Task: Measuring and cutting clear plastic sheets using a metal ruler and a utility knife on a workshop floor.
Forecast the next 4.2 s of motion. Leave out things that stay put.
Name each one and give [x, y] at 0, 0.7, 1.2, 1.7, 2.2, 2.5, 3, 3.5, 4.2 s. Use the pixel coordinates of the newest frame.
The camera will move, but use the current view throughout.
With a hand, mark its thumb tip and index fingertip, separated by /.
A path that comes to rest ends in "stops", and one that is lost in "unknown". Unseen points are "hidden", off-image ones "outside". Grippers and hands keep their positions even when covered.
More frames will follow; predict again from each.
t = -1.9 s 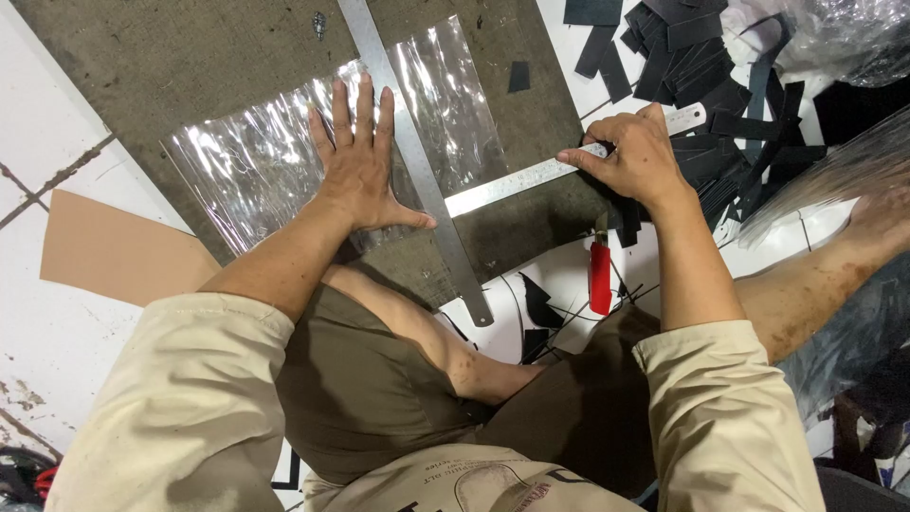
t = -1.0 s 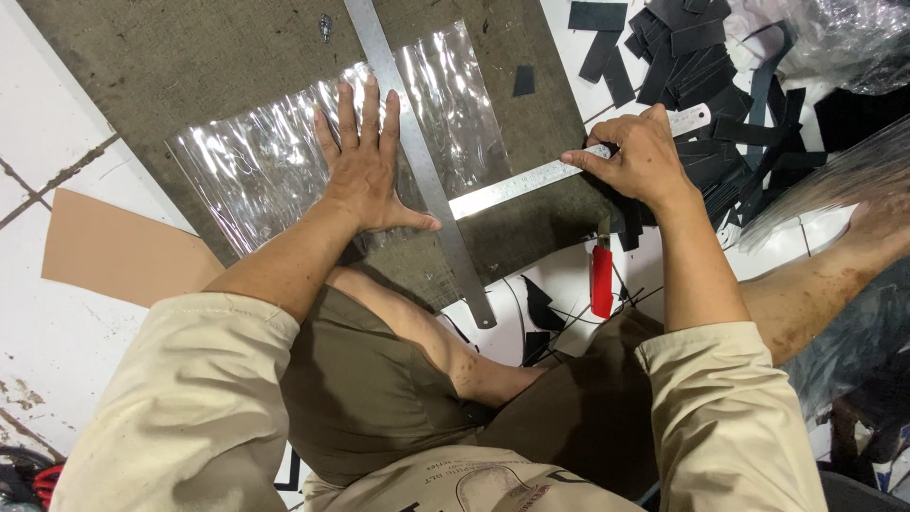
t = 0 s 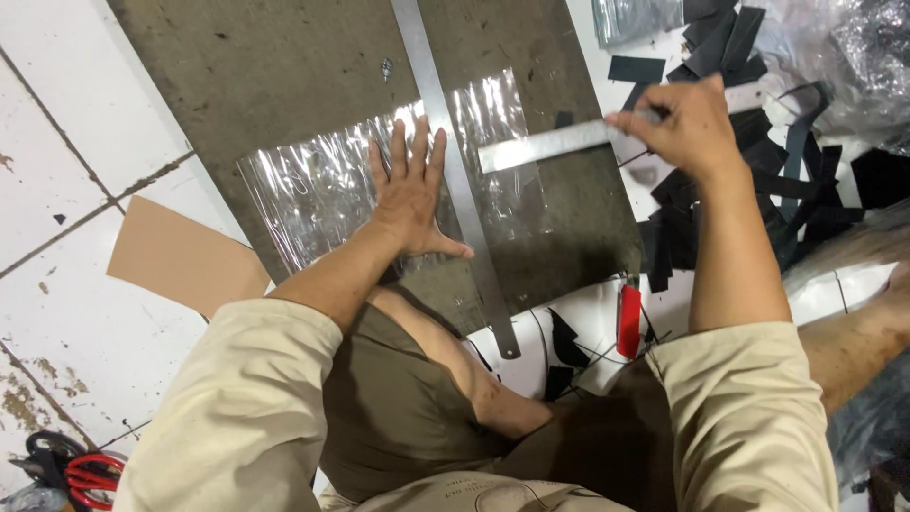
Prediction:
short steel ruler: [614, 129] [586, 75] [587, 71] [584, 68] [581, 70] [584, 69] [583, 69] [590, 84] [611, 199]
right hand: [608, 124]/[640, 125] [566, 72]/[603, 69] [565, 67]/[602, 67] [563, 65]/[600, 65] [562, 67]/[599, 65] [565, 64]/[602, 63] [563, 64]/[599, 62] [574, 77]/[610, 71] [597, 197]/[626, 192]

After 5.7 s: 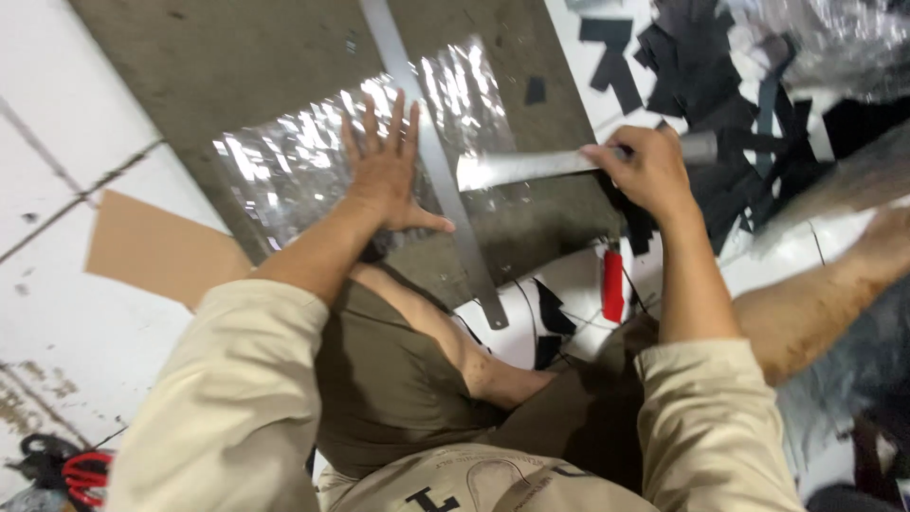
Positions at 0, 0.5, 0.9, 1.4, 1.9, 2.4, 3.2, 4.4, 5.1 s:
short steel ruler: [587, 159] [534, 119] stops
red utility knife: [613, 279] [610, 267] [607, 256] [441, 100] [432, 96] [477, 220] [427, 82] [486, 257] [429, 86]
left hand: [451, 229]/[419, 104] [449, 203]/[419, 102] [448, 194]/[413, 97] [446, 198]/[411, 101] stops
right hand: [585, 153]/[607, 154] [582, 232]/[612, 210] [585, 253]/[591, 248] [446, 127]/[439, 87] [444, 122]/[429, 84] [489, 262]/[482, 208] [442, 110]/[427, 68] [504, 299]/[492, 248] [446, 125]/[429, 82]

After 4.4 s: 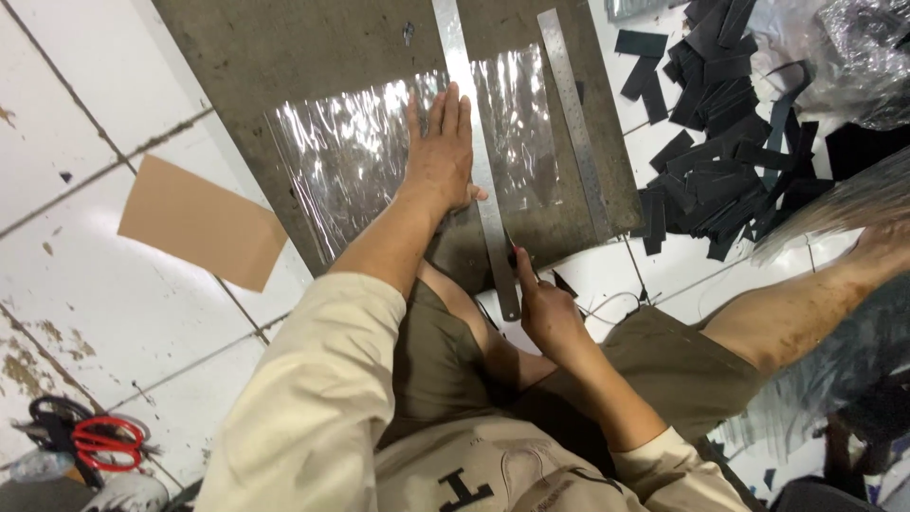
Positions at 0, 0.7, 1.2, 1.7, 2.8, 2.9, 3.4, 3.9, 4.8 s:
red utility knife: [516, 257] [483, 85] [511, 246] [508, 121] [570, 172] [567, 159] [645, 90] [569, 152] [487, 102]
small clear plastic piece: hidden hidden hidden hidden [516, 131] [515, 125] [546, 106] [517, 127] [516, 115]
right hand: [531, 300]/[524, 250] [495, 126]/[482, 82] [520, 288]/[519, 233] [510, 153]/[503, 110] [547, 188]/[557, 190] [539, 182]/[551, 179] [590, 124]/[607, 115] [560, 179]/[570, 171] [492, 137]/[487, 91]

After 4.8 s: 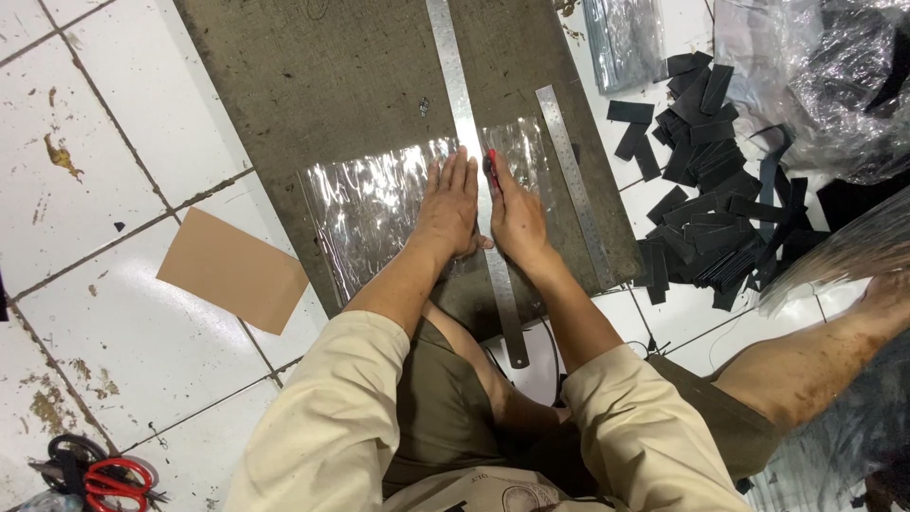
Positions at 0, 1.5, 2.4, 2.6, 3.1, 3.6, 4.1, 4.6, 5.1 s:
long steel ruler: [472, 156] [472, 156] [472, 156] [472, 156] [472, 156] [472, 156] [507, 158] [464, 154] [460, 158]
red utility knife: [493, 166] [641, 172] [687, 2] [688, 27] [605, 300] [600, 342] stops
large clear plastic sheet: [395, 223] [395, 223] [395, 223] [395, 223] [395, 223] [411, 205] [438, 226] [462, 206] [451, 196]
small clear plastic piece: [520, 176] [588, 143] outside [649, 26] stops
left hand: [490, 250]/[471, 160] [498, 240]/[476, 153] [498, 237]/[478, 146] [500, 236]/[478, 147] [490, 200]/[464, 122] [370, 233]/[338, 225] [447, 224]/[446, 169] [460, 243]/[453, 163] [460, 240]/[462, 167]
right hand: [499, 196]/[494, 157] [613, 181]/[625, 178] [667, 33]/[683, 23] [668, 58]/[690, 40] [591, 305]/[614, 299] [570, 311]/[587, 293] [531, 309]/[547, 280] [506, 325]/[518, 292] [497, 334]/[508, 297]

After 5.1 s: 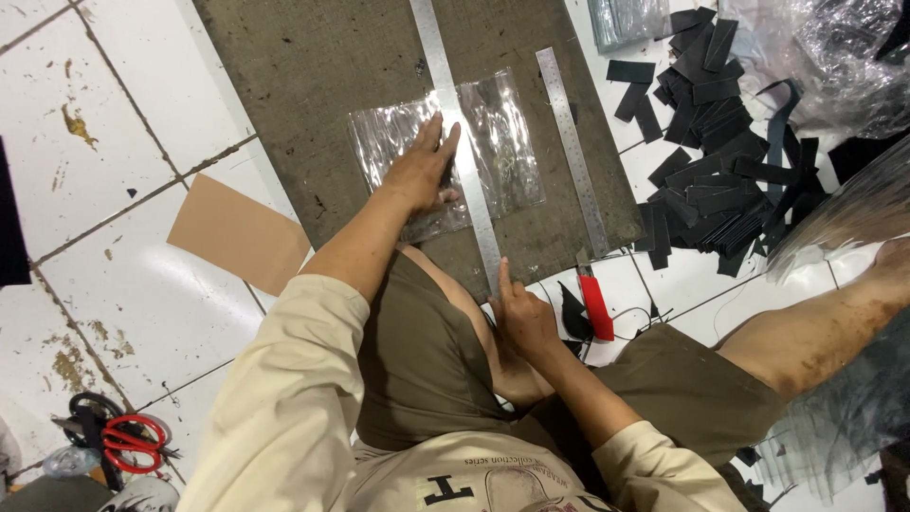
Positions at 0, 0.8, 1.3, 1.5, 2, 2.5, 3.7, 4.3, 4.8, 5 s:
short steel ruler: [573, 151] [605, 194] [598, 193] [595, 195] [599, 189] [598, 187] [581, 74] [576, 70] stops
left hand: [453, 201]/[456, 128] [464, 227]/[462, 131] [462, 227]/[459, 128] [461, 226]/[458, 126] [461, 236]/[439, 118] [462, 236]/[441, 120] stops
right hand: [490, 297]/[501, 259] [606, 183]/[615, 190] [574, 188]/[601, 190] [574, 190]/[599, 192] [576, 185]/[599, 183] [574, 186]/[598, 181] [561, 68]/[581, 61] [549, 68]/[574, 65] stops

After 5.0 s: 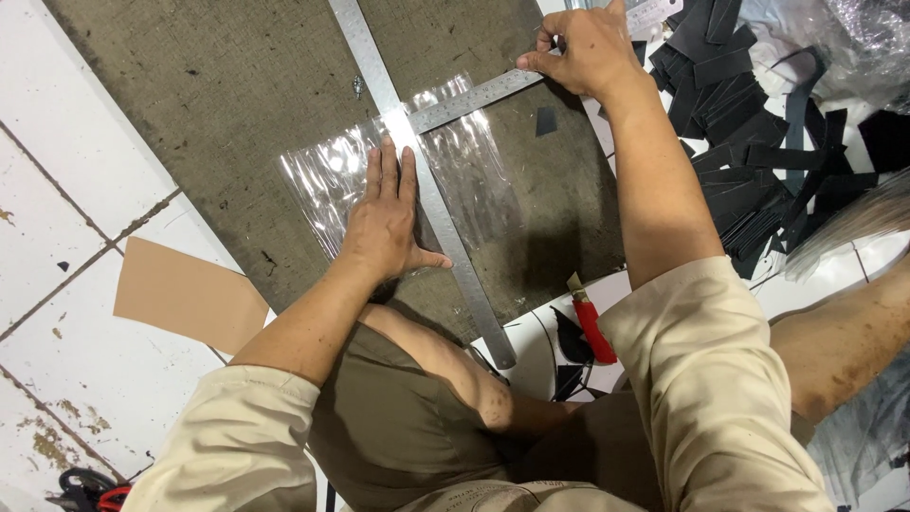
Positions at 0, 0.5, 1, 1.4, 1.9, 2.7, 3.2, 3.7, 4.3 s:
short steel ruler: [549, 65] [547, 68] [558, 94] [587, 197] [588, 194] [588, 200] stops
right hand: [523, 64]/[550, 58] [518, 66]/[550, 63] [544, 85]/[570, 80] [568, 196]/[589, 193] [559, 192]/[586, 188] [565, 201]/[591, 194] [566, 205]/[590, 198] [568, 200]/[594, 197] [566, 197]/[592, 191]

